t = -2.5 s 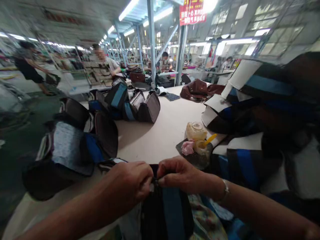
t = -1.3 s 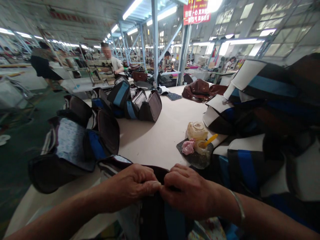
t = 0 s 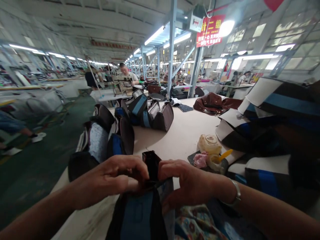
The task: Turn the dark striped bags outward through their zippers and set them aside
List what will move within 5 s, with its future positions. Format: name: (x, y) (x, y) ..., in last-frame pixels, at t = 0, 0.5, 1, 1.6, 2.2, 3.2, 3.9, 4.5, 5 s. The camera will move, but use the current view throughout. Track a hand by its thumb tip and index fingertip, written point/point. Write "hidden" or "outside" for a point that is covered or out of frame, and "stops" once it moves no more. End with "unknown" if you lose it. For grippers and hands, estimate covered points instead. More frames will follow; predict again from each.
dark bag with teal and brown stripes: (144, 203) (145, 205) (151, 202) (154, 202) (154, 205) (141, 205) (132, 180) (158, 163) (139, 175)
left hand: (139, 186)/(145, 188) (146, 201)/(150, 204) (151, 198)/(152, 200) (145, 199)/(150, 209) (156, 202)/(142, 215) (148, 208)/(139, 214) (128, 169)/(122, 172) (167, 172)/(156, 177) (176, 191)/(170, 183)
right hand: (163, 227)/(159, 194) (163, 224)/(162, 192) (165, 193)/(166, 192) (166, 193)/(163, 199) (170, 172)/(161, 176) (154, 212)/(165, 212) (170, 168)/(174, 171) unknown

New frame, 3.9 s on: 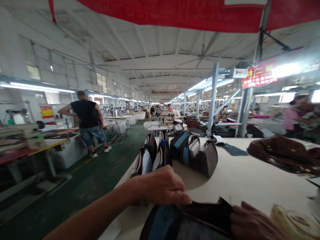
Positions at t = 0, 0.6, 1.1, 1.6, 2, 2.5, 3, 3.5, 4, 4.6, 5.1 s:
dark bag with teal and brown stripes: (187, 223) (208, 217) (198, 219) outside outside outside outside outside outside outside outside
left hand: (193, 206)/(185, 207) (222, 238)/(205, 238) outside outside outside outside outside outside outside outside outside

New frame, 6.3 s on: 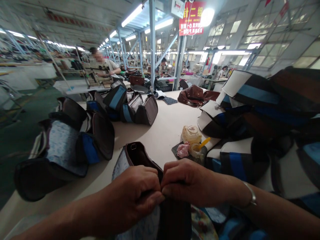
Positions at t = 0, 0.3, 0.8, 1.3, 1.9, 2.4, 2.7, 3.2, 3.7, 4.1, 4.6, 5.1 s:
dark bag with teal and brown stripes: (151, 199) (150, 202) (151, 203) (151, 200) (150, 193) (134, 202) (131, 205) (136, 202) (136, 199) (137, 199) (136, 201) (136, 203)
left hand: (161, 195)/(152, 205) (150, 174)/(156, 180) (151, 191)/(153, 193) (137, 202)/(153, 201) (146, 178)/(136, 191) unknown
right hand: (163, 195)/(167, 198) (169, 193)/(170, 195) (167, 191)/(157, 196) (171, 196)/(162, 199) (175, 202)/(167, 177) (141, 235)/(148, 184) (150, 232)/(148, 185) (148, 202)/(149, 182) (149, 183)/(149, 181) (149, 185)/(148, 179) (154, 207)/(154, 209) (146, 200)/(157, 202)

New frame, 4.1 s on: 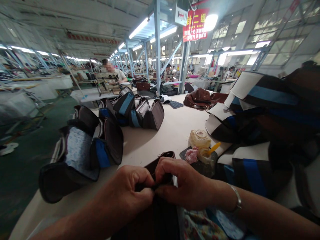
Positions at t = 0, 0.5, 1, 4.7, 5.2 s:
dark bag with teal and brown stripes: (150, 207) (144, 209) (146, 213) hidden hidden
dark bag with pale lining: (151, 114) (151, 114) (151, 114) (136, 113) (127, 159)
left hand: (148, 195)/(150, 202) (157, 203)/(141, 212) (155, 198)/(146, 215) unknown
right hand: (161, 193)/(160, 186) (168, 216)/(167, 219) (160, 209)/(170, 211) (145, 121)/(145, 119) unknown

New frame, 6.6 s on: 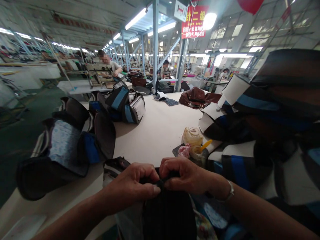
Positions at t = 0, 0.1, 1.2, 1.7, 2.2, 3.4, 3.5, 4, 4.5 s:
dark bag with pale lining: (153, 203) (152, 203) (156, 201) (153, 200) (161, 194) (132, 203) (133, 203) (135, 200) (137, 197)
left hand: (159, 190)/(156, 191) (163, 188)/(155, 189) (158, 182)/(157, 191) (164, 176)/(151, 195) (161, 188)/(156, 198) (136, 197)/(131, 203) (138, 197)/(134, 203) (142, 191)/(132, 199) (138, 188)/(135, 197)
right hand: (166, 188)/(165, 184) (165, 188)/(166, 185) (167, 181)/(165, 180) (168, 186)/(174, 189) (174, 182)/(176, 182) (145, 205)/(145, 191) (144, 208)/(145, 190) (145, 200)/(147, 188) (146, 191)/(147, 182)

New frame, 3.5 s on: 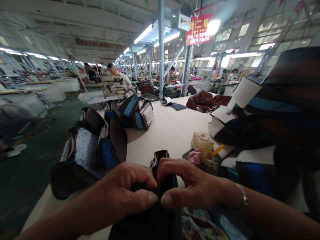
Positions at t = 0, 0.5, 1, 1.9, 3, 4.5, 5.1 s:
dark bag with pale lining: (151, 203) (152, 201) (154, 199) (151, 202) (153, 207) (160, 183) (162, 195)
left hand: (155, 198)/(151, 204) (159, 193)/(149, 201) (155, 190)/(152, 199) unknown
right hand: (161, 208)/(161, 192) (162, 202)/(162, 191) (162, 193)/(162, 185) (169, 203)/(166, 204) (159, 197)/(173, 196) (173, 175)/(172, 173) (176, 194)/(175, 179)

